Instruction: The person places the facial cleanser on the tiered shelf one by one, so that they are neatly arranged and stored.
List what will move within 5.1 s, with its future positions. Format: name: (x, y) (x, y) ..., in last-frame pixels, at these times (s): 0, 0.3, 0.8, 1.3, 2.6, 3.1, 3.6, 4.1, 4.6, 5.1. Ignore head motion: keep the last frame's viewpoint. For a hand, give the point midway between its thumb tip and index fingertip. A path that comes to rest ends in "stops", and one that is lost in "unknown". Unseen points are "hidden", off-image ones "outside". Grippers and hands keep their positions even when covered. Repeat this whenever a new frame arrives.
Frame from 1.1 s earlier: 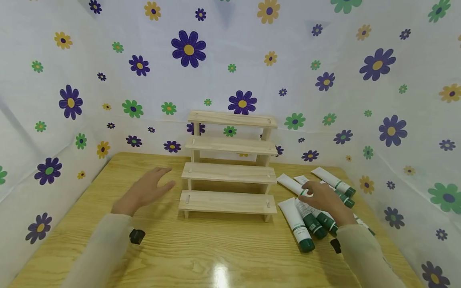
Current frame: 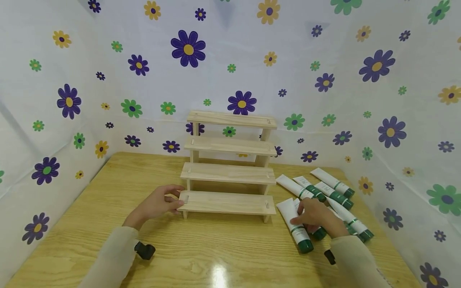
large white cleanser tube with green cap: (295, 226) (294, 225) (296, 223) (299, 190) (277, 139) (267, 126) (257, 116) (244, 105) (230, 98) (221, 97)
right hand: (295, 217) (293, 217) (295, 214) (300, 191) (281, 135) (270, 123) (261, 113) (248, 103) (234, 96) (225, 95)

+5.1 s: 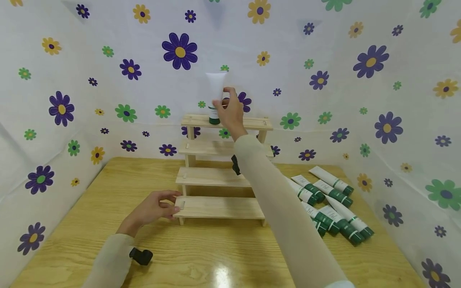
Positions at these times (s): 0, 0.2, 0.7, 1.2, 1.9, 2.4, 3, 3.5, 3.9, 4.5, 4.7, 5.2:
large white cleanser tube with green cap: (299, 191) (299, 191) (299, 191) (299, 191) (299, 191) (299, 191) (299, 191) (299, 191) (299, 191) (299, 191) (299, 191) (294, 181)
right hand: (219, 97) (217, 97) (217, 96) (220, 97) (235, 105) (270, 115) (286, 138) (292, 161) (294, 174) (296, 183) (297, 184) (299, 187)

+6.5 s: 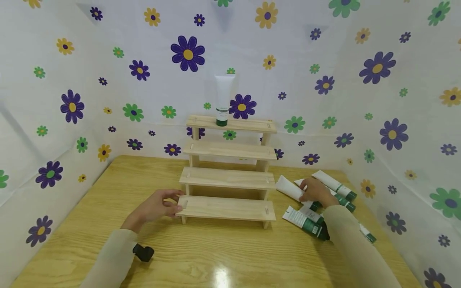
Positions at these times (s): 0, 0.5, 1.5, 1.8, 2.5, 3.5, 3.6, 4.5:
large white cleanser tube with green cap: (296, 192) (299, 188) (302, 162) (299, 155) (293, 138) (283, 116) (281, 113) (263, 105)
right hand: (299, 193) (302, 188) (304, 165) (303, 158) (296, 142) (285, 121) (283, 118) (265, 110)

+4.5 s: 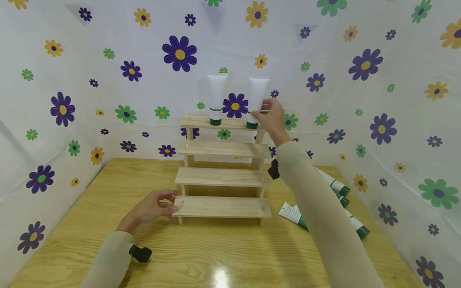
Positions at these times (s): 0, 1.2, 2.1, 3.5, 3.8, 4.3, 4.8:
right hand: (258, 109) (249, 106) (250, 106) (249, 107) (251, 108) (271, 119) (287, 141)

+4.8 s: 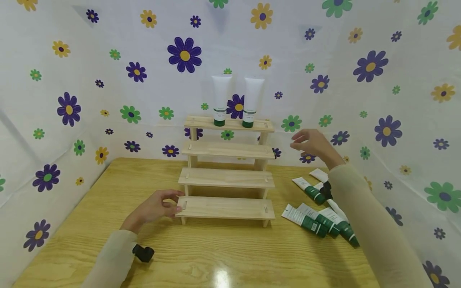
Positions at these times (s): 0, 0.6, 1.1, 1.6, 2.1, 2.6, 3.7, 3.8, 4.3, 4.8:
small white and green cleanser tube: (309, 190) (309, 190) (309, 190) (307, 190) (303, 192) (304, 192) (305, 189) (305, 189) (303, 178) (300, 168)
right hand: (291, 142) (300, 170) (308, 183) (308, 187) (302, 190) (303, 190) (302, 187) (302, 187) (302, 177) (299, 165)

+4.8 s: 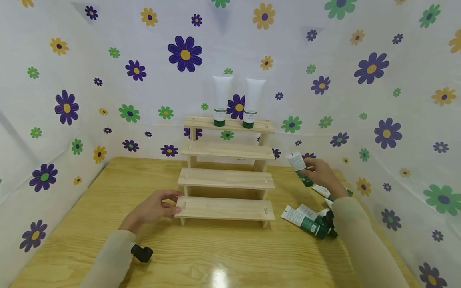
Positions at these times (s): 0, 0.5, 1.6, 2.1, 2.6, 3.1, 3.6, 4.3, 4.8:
small white and green cleanser tube: (300, 170) (299, 160) (286, 139) (274, 134) (264, 133) (246, 133) (231, 133) (213, 132) (210, 132)
right hand: (299, 166) (299, 157) (287, 135) (274, 132) (264, 131) (248, 131) (234, 131) (217, 131) (214, 131)

